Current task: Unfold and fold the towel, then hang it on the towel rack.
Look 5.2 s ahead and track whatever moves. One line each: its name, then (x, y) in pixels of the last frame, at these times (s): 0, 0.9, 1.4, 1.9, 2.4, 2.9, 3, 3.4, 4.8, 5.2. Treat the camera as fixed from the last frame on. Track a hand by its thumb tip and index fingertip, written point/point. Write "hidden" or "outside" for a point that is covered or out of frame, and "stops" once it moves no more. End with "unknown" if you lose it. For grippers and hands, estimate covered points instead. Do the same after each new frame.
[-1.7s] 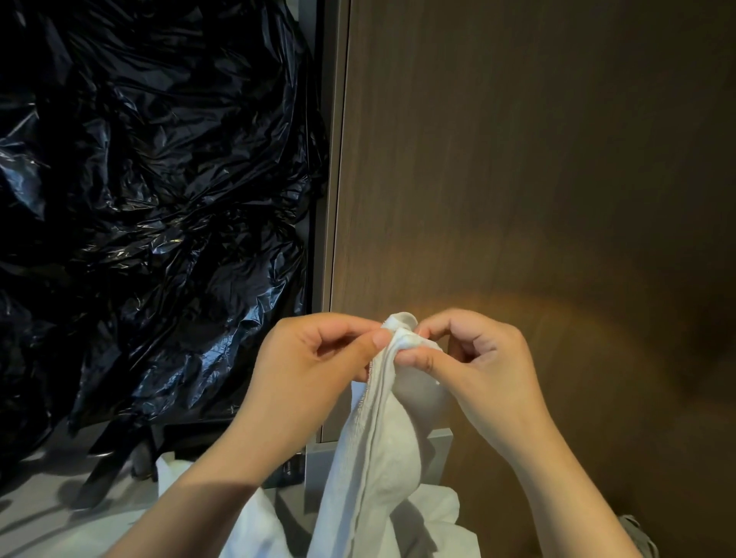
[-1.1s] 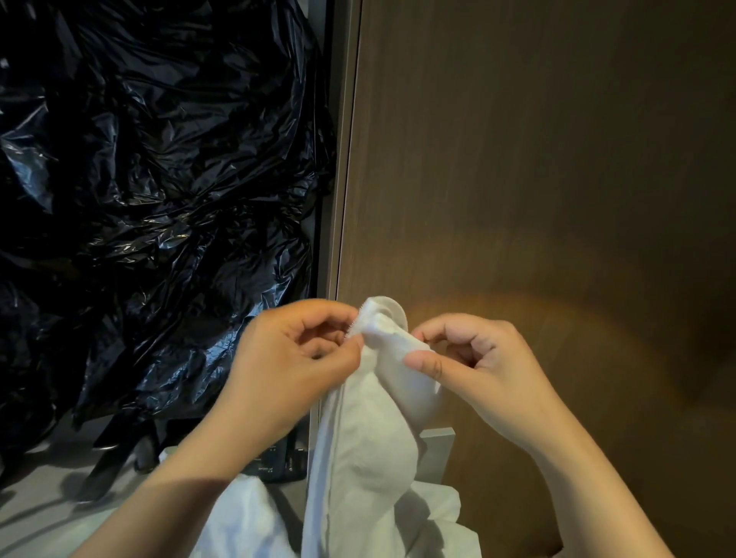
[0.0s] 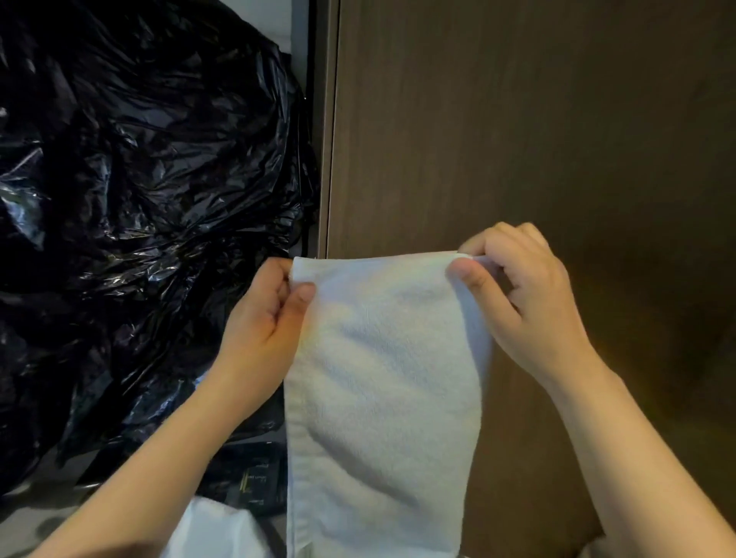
white terry towel: (385, 403) (339, 425) (382, 450) (344, 438) (365, 448) (414, 450) (420, 454) (445, 433) (519, 438) (541, 425)
left hand: (305, 284)/(314, 283) (295, 279)/(307, 282) (319, 373)/(328, 356) (320, 324)/(297, 369) (354, 337)/(378, 325) (417, 342)/(446, 318) (425, 349)/(448, 318) (383, 325)/(357, 300) (438, 360)/(410, 375) (461, 323)/(445, 341)
right hand: (455, 253)/(457, 274) (450, 318)/(425, 327) (455, 295)/(440, 307) (449, 318)/(455, 323) (387, 359)/(367, 334) (465, 352)/(442, 377) (472, 347)/(445, 368) (515, 321)/(478, 327) (626, 259)/(597, 278) (701, 270)/(674, 314)

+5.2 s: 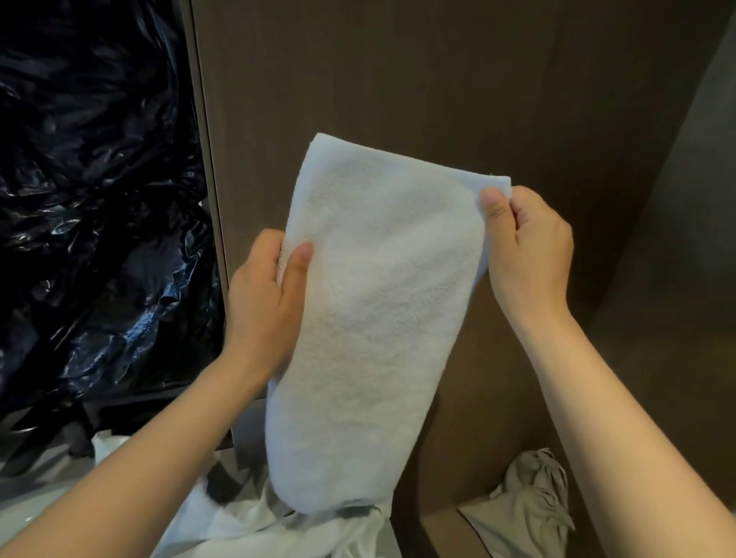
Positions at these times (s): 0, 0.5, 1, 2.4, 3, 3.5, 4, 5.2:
white terry towel: (374, 322) (397, 397) (676, 347) outside outside outside outside outside
left hand: (304, 242)/(298, 260) (322, 305)/(305, 263) (582, 264)/(557, 22) unknown
right hand: (492, 185)/(484, 226) (617, 173)/(612, 171) outside unknown

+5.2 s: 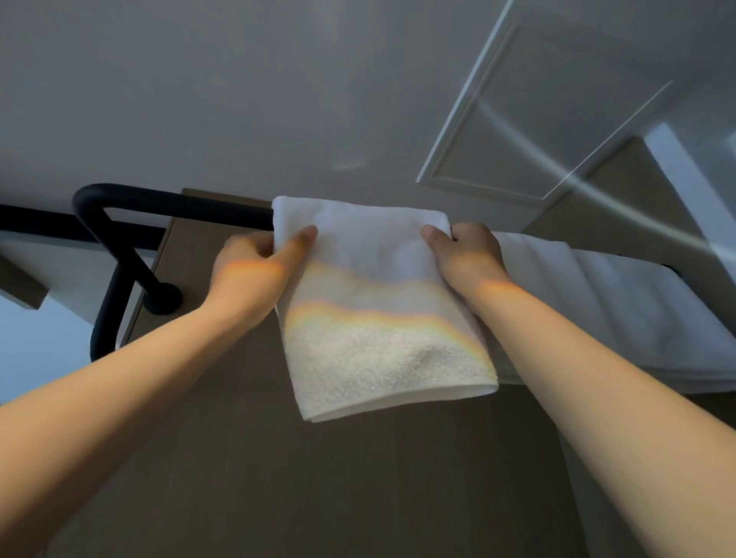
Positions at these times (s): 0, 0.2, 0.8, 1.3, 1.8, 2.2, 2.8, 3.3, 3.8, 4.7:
white terry towel: (377, 308) (376, 308) (362, 300) (346, 287) (339, 290) (333, 287) (335, 285) (331, 277) (330, 285) (329, 284)
left hand: (311, 223)/(297, 263) (316, 258)/(330, 283) (301, 289)/(306, 312) (277, 326)/(292, 338) (305, 367)/(304, 328) (281, 332)/(291, 344) (270, 342)/(291, 348) (276, 317)/(295, 331) (285, 327)/(291, 338) (282, 330)/(264, 365)
right hand: (427, 221)/(439, 249) (425, 223)/(443, 251) (423, 326)/(419, 321) (412, 318)/(414, 320) (395, 367)/(414, 325) (418, 378)/(416, 368) (413, 356)/(424, 345) (339, 333)/(335, 335) (369, 354)/(372, 355) (383, 325)/(386, 332)

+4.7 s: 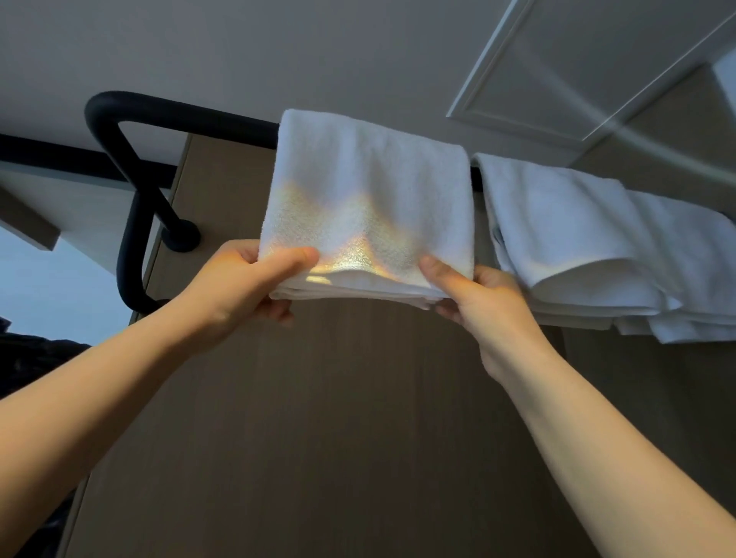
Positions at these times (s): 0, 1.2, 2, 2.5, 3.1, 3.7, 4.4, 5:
white terry towel: (370, 209) (396, 220) (401, 217) (395, 249) hidden hidden hidden hidden
left hand: (322, 256)/(304, 291) (334, 280)/(301, 270) (335, 279)/(334, 293) (286, 460)/(281, 450) outside unknown
right hand: (424, 257)/(424, 267) (458, 277)/(475, 275) (479, 275)/(495, 282) (417, 473)/(427, 457) outside unknown

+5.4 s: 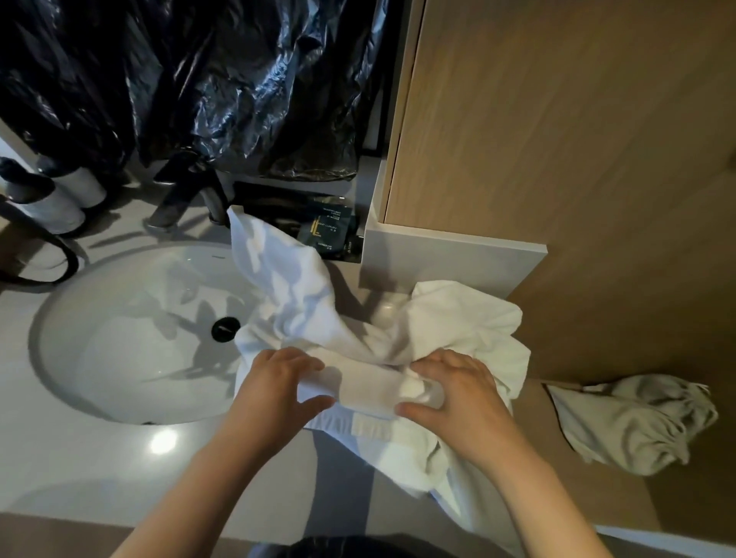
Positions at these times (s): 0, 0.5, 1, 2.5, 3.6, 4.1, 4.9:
white towel: (379, 351) (372, 349) (380, 340) (393, 348) (385, 358) (367, 337) (362, 366)
left hand: (336, 395)/(327, 360) (329, 359)/(322, 311) (326, 309)/(315, 304) (312, 405)/(321, 364) (342, 325)/(347, 339) (239, 304)/(244, 304) (338, 313)/(336, 340)
right hand: (394, 395)/(403, 354) (406, 346)/(409, 346) (398, 345)/(402, 311) (396, 402)/(398, 361) (392, 342)/(407, 293) (471, 305)/(456, 323) (347, 339)/(345, 314)

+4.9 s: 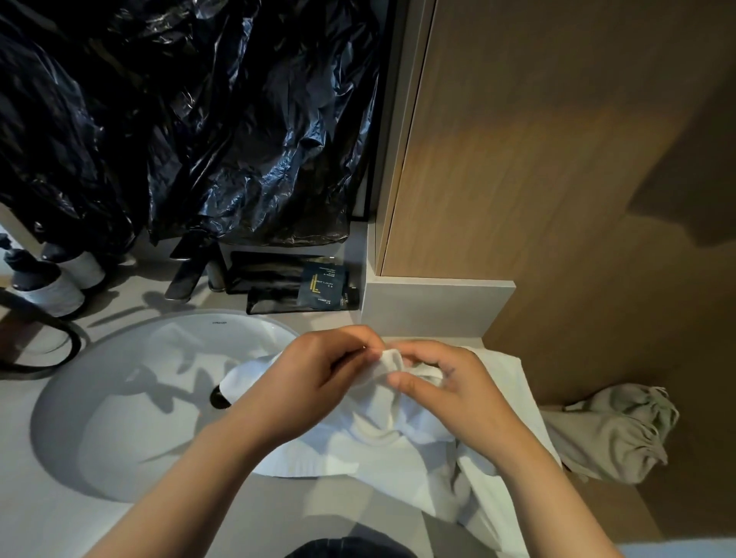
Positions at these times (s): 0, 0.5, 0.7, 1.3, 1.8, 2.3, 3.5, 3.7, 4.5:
white towel: (379, 405) (376, 374) (383, 377) (408, 395) (384, 359) (391, 358) (408, 373) (418, 377) (399, 382)
left hand: (378, 351)/(380, 372) (315, 316)/(306, 359) (310, 309)/(307, 329) (427, 352)/(426, 333) (339, 285)/(341, 293) (353, 281)/(360, 290) (403, 323)/(389, 266) (410, 328)/(421, 289) (402, 295)/(396, 322)
right hand: (383, 373)/(377, 353) (425, 339)/(423, 318) (451, 333)/(462, 311) (441, 327)/(448, 323) (486, 342)/(481, 329) (382, 355)/(398, 317) (449, 318)/(430, 322) (457, 326)/(433, 324) (442, 368)/(449, 359)

